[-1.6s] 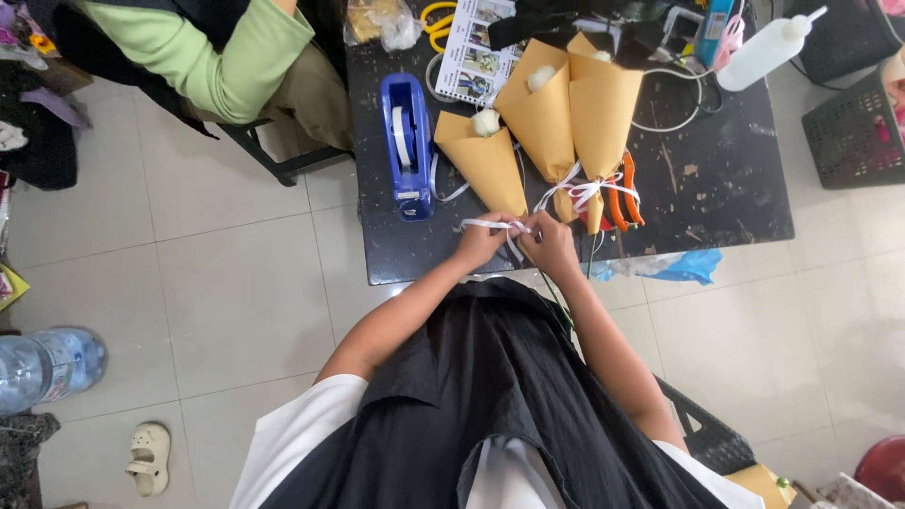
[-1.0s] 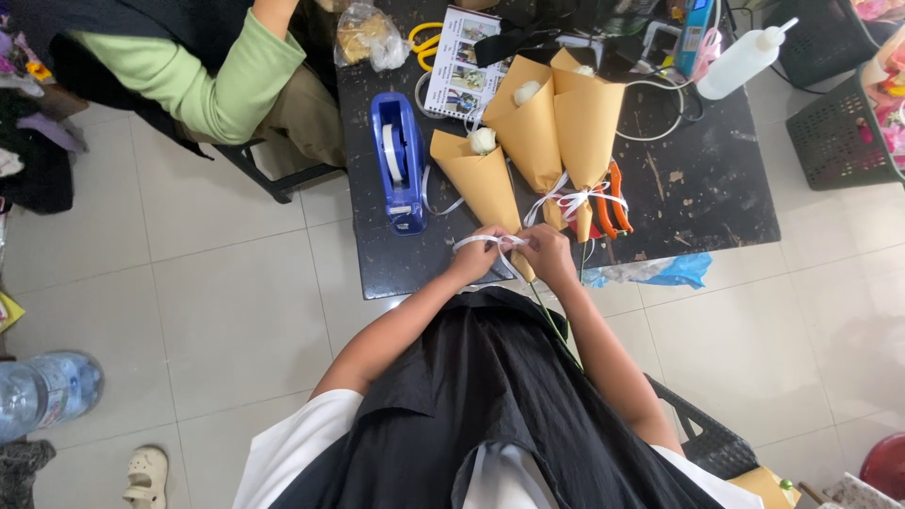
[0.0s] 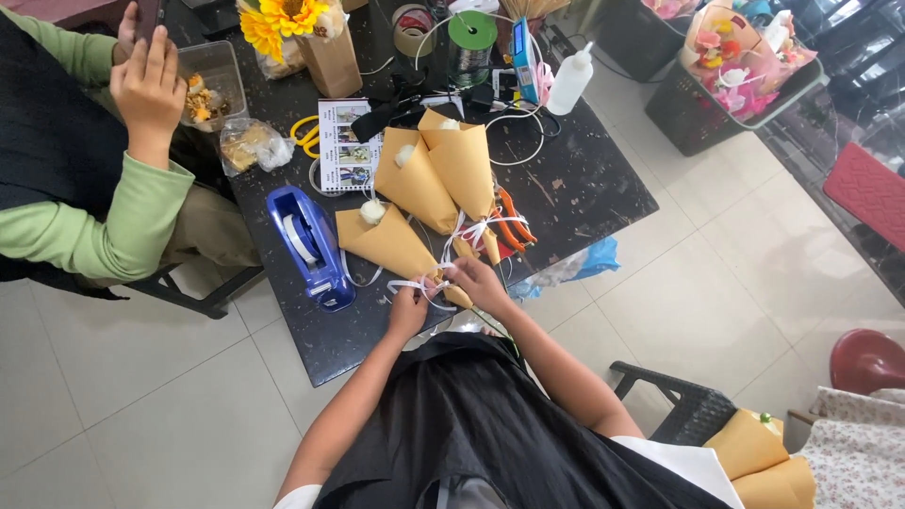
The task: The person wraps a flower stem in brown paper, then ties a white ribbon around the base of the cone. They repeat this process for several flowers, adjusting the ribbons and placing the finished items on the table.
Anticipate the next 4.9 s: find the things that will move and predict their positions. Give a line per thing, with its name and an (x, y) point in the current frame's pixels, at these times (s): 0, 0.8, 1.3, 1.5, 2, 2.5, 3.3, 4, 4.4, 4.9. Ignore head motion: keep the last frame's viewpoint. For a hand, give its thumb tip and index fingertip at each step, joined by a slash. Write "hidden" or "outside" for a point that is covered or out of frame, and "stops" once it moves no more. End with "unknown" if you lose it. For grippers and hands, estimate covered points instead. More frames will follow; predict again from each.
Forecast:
white ribbon: (428, 288) (439, 285) (434, 279) (435, 280) (443, 280) stops
right hand: (451, 269)/(449, 266) (497, 304)/(484, 310) (445, 292)/(445, 280) (442, 283)/(444, 276) (444, 278)/(453, 277) (451, 272)/(447, 262) (476, 269)/(473, 255) (477, 269)/(457, 248) (466, 283)/(454, 273) (452, 267)/(446, 252)

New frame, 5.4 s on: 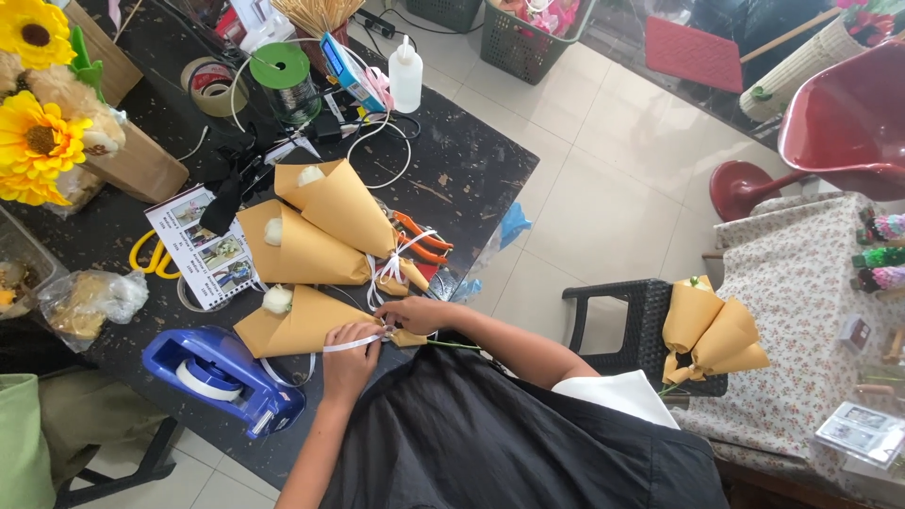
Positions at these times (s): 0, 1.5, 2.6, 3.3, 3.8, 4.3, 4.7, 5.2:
left hand: (382, 335)/(382, 332) (375, 358)/(380, 365) (324, 436)/(326, 438) (393, 357)/(380, 354) (379, 340)/(367, 342) (381, 347)/(380, 346) (380, 348)/(376, 352) (367, 341)/(371, 351)
right hand: (401, 321)/(377, 320) (398, 289)/(399, 285) (411, 297)/(405, 298) (390, 339)/(384, 321) (382, 328)/(376, 326) (381, 314)/(386, 311) (387, 319)/(391, 314) (373, 312)/(377, 319)

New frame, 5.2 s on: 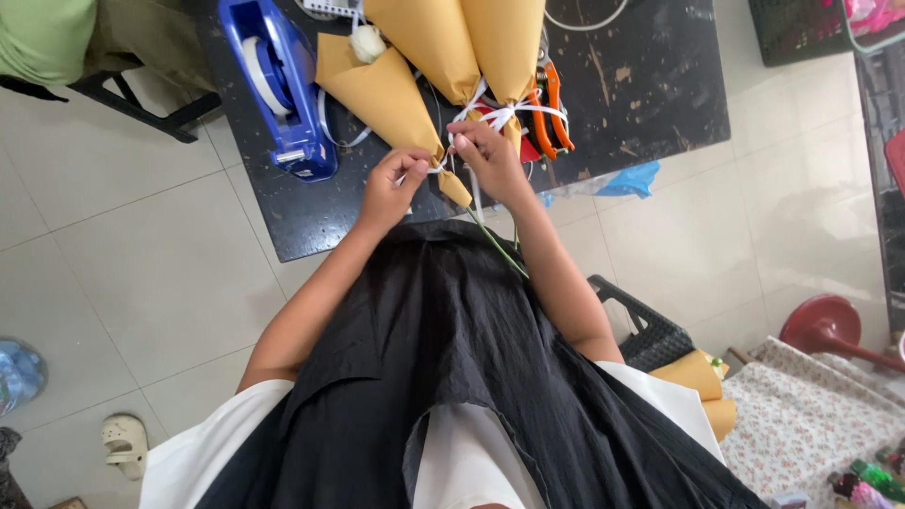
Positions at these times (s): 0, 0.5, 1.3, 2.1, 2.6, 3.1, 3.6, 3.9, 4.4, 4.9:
left hand: (426, 161)/(422, 173) (432, 163)/(437, 157) (434, 167)/(434, 159) (445, 169)/(444, 160) (442, 164)/(425, 161) (438, 181)/(437, 162) (434, 181)/(438, 168) (432, 181)/(433, 161) (432, 182)/(427, 170) (436, 177)/(434, 171)
right hand: (455, 138)/(450, 148) (442, 146)/(434, 139) (439, 162)/(444, 150) (443, 173)/(444, 137) (441, 177)/(441, 175) (443, 172)/(439, 169) (441, 171)/(439, 173) (443, 171)/(440, 176) (444, 170)/(438, 166) (436, 174)/(436, 167)

